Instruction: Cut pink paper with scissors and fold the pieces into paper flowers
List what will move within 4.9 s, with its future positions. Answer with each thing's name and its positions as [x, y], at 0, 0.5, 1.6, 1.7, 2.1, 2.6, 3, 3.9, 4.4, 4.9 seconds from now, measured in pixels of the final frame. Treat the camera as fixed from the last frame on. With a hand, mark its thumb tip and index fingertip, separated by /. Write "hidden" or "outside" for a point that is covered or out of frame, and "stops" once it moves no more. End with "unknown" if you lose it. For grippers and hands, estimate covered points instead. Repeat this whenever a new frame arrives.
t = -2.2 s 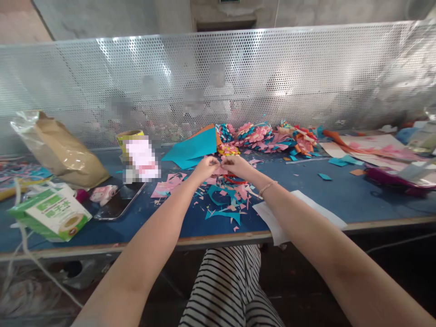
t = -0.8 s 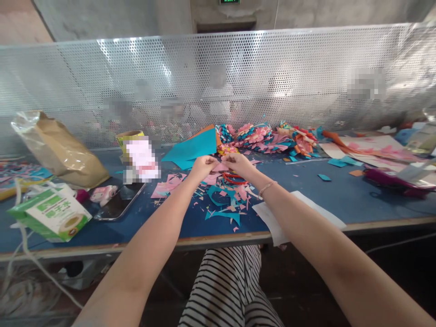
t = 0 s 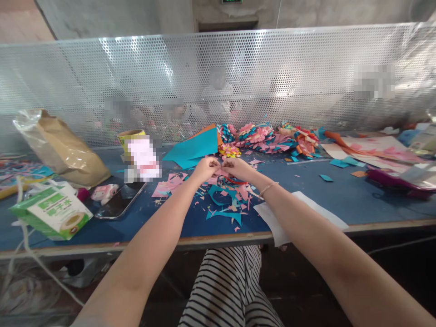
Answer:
small folded pink paper piece: [221, 169] [222, 171] [222, 177] stops
right hand: [224, 169]/[222, 170] [223, 171]/[221, 173] [225, 175]/[225, 178] stops

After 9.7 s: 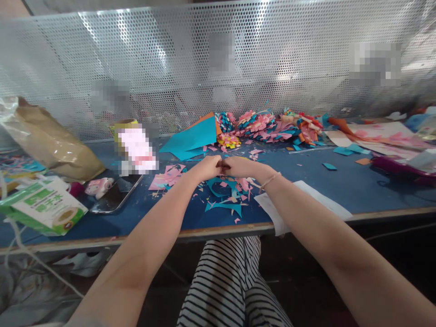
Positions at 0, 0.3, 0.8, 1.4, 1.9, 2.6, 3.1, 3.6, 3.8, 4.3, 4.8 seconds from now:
small folded pink paper piece: [223, 169] [222, 168] [220, 164] [216, 158] [217, 155] [219, 152] stops
left hand: [219, 168]/[221, 168] [217, 168]/[221, 167] [212, 168]/[220, 164] [215, 156]/[211, 154] [217, 153]/[211, 151] [217, 155]/[211, 151] [219, 152]/[212, 150] [223, 155]/[215, 153] [221, 155]/[216, 153] [222, 155]/[216, 155] [221, 154]/[216, 151]
right hand: [222, 174]/[221, 172] [223, 170]/[224, 172] [227, 160]/[222, 160] [222, 159]/[223, 157] [225, 155]/[224, 149] [222, 156]/[222, 148] [223, 155]/[223, 150] stops

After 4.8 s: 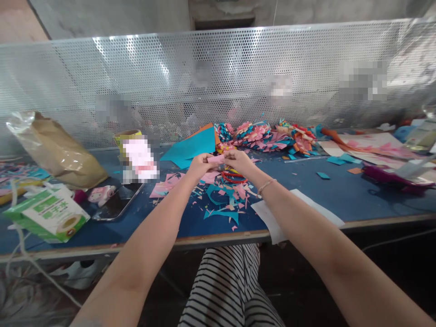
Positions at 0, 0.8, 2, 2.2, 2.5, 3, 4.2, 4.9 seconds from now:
small folded pink paper piece: [216, 161] [214, 160] [220, 159] [218, 162] [218, 165] [218, 164] [219, 168] [220, 169]
left hand: [220, 164]/[216, 160] [216, 162]/[214, 161] [224, 160]/[218, 162] [219, 163]/[217, 163] [215, 167]/[219, 162] [216, 168]/[219, 161] [217, 167]/[224, 166] [222, 165]/[225, 168]

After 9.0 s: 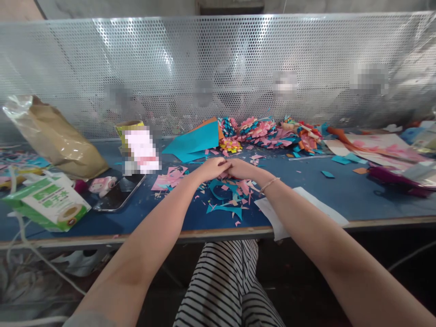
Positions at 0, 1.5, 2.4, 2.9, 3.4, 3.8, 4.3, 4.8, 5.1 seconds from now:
small folded pink paper piece: [223, 174] [224, 174] [224, 174] [225, 174] [223, 171] [222, 163] [222, 159] [221, 156] [222, 156]
left hand: [230, 164]/[228, 169] [229, 165]/[227, 170] [229, 164]/[226, 170] [229, 165]/[226, 171] [225, 163]/[226, 168] [220, 167]/[223, 164] [221, 159]/[219, 158] [223, 153]/[219, 158] [223, 152]/[218, 156]
right hand: [228, 171]/[223, 174] [228, 173]/[224, 175] [227, 172]/[225, 176] [228, 173]/[226, 176] [226, 170]/[223, 170] [224, 169]/[222, 167] [225, 158]/[226, 161] [228, 152]/[227, 158] [229, 152]/[228, 159]

